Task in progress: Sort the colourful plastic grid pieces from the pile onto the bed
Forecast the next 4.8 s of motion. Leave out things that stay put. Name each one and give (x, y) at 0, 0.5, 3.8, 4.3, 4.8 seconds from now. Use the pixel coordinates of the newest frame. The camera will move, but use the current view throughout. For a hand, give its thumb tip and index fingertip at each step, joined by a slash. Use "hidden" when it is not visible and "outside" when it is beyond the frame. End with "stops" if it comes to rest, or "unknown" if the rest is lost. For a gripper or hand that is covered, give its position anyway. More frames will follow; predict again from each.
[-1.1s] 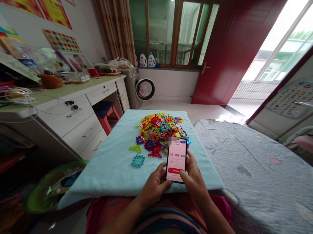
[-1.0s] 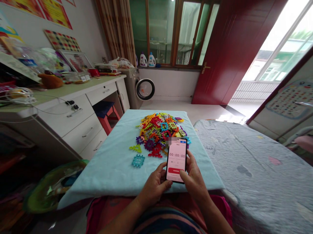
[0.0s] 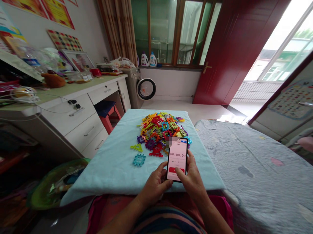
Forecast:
left hand: (175, 182)/(173, 163) (175, 182)/(173, 163) (139, 156)/(137, 147) (139, 156)/(136, 147) (144, 164)/(141, 149)

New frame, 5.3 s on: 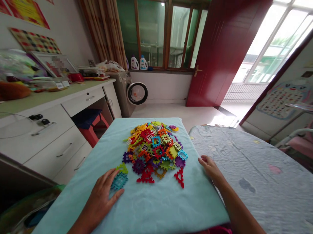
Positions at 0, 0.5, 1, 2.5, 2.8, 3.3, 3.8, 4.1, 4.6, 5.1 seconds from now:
blue square frame piece: (156, 141) (156, 141) (156, 141) (217, 168) (214, 170) stops
blue toothed frame piece: (182, 155) (182, 155) (182, 155) (182, 155) (182, 155) (182, 155) (182, 155) (182, 155) (186, 157) (217, 161)
left hand: (121, 187)/(119, 171) (121, 187)/(119, 172) (125, 178)/(121, 163) (117, 159)/(114, 156) (117, 160)/(114, 157) (118, 161)/(114, 157) (120, 164)/(117, 159) stops
right hand: (199, 158)/(199, 157) (197, 162)/(197, 158) (175, 147)/(174, 138) (215, 169)/(217, 164) (213, 170)/(217, 168) (211, 166)/(217, 164) (217, 163)/(219, 162) (192, 159)/(192, 153) (186, 160)/(184, 160) (218, 159)/(222, 158)

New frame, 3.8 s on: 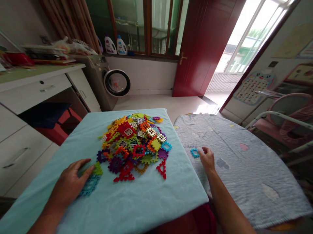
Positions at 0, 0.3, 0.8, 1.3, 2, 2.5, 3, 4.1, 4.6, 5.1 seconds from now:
blue toothed frame piece: (166, 147) (166, 147) (168, 147) (199, 147) (194, 151) (196, 152) stops
teal square grid piece: (90, 185) (90, 185) (90, 185) (90, 185) (90, 185) (90, 185) (90, 185) (89, 181) (88, 176) (86, 171)
left hand: (93, 165)/(91, 160) (94, 165)/(91, 161) (93, 167)/(92, 161) (93, 167)/(91, 161) (93, 167)/(91, 162) (93, 167)/(91, 162) (94, 164)/(94, 161) (97, 184)/(101, 170) (117, 162)/(117, 148) (130, 173)/(133, 159)
right hand: (198, 149)/(200, 147) (174, 149)/(175, 143) (169, 150)/(168, 151) (200, 145)/(203, 144) (192, 153)/(198, 147) (193, 153)/(201, 149) (193, 149)/(202, 145) (164, 158)/(165, 153) stops

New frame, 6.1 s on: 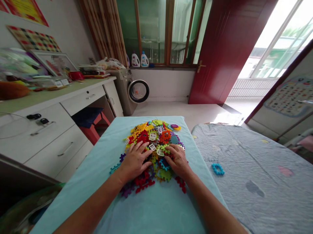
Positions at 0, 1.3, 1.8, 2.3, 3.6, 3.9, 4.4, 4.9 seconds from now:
blue toothed frame piece: (218, 168) (218, 168) (218, 168) (218, 168) (217, 166) (214, 163) (217, 165) (218, 166)
green window grid piece: hidden (179, 147) (232, 165) (211, 145) (207, 146) stops
left hand: (150, 162)/(153, 151) (122, 150)/(122, 148) (119, 151)/(118, 150) (121, 152)/(120, 152) (121, 153)/(119, 152) (121, 153)/(119, 152) (121, 153)/(120, 151) (124, 154)/(123, 153)
right hand: (166, 157)/(164, 148) (178, 151)/(178, 140) (230, 169)/(232, 162) (209, 148)/(213, 144) (213, 169)/(217, 162) (214, 167)/(215, 161) (215, 168)/(218, 161) (183, 163)/(179, 151)

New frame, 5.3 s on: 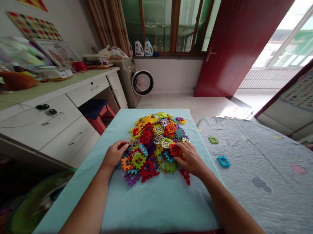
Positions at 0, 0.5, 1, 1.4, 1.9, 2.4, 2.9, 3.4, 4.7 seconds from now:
orange window grid piece: (175, 150) (173, 153) (214, 139) (250, 180) (258, 189) (253, 189) (252, 188) (256, 191) (261, 195)
right hand: (175, 157)/(173, 145) (172, 159)/(171, 146) (218, 142)/(207, 133) (253, 174)/(248, 177) (253, 187)/(260, 183) (249, 189)/(252, 183) (249, 189)/(253, 184) (252, 189)/(260, 185) (221, 162)/(227, 157)

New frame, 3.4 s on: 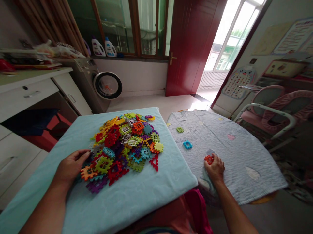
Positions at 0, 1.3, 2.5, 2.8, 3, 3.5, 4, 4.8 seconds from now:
solid lime square piece: (159, 147) (159, 147) (159, 148) (158, 149) (159, 148) (193, 141) (225, 155) (227, 159)
right hand: (207, 159)/(212, 154) (186, 146)/(191, 141) (160, 153)/(158, 139) (158, 154)/(155, 142) (158, 153)/(156, 142) (190, 144)/(191, 137) (222, 156)/(226, 154) (225, 159)/(231, 156)

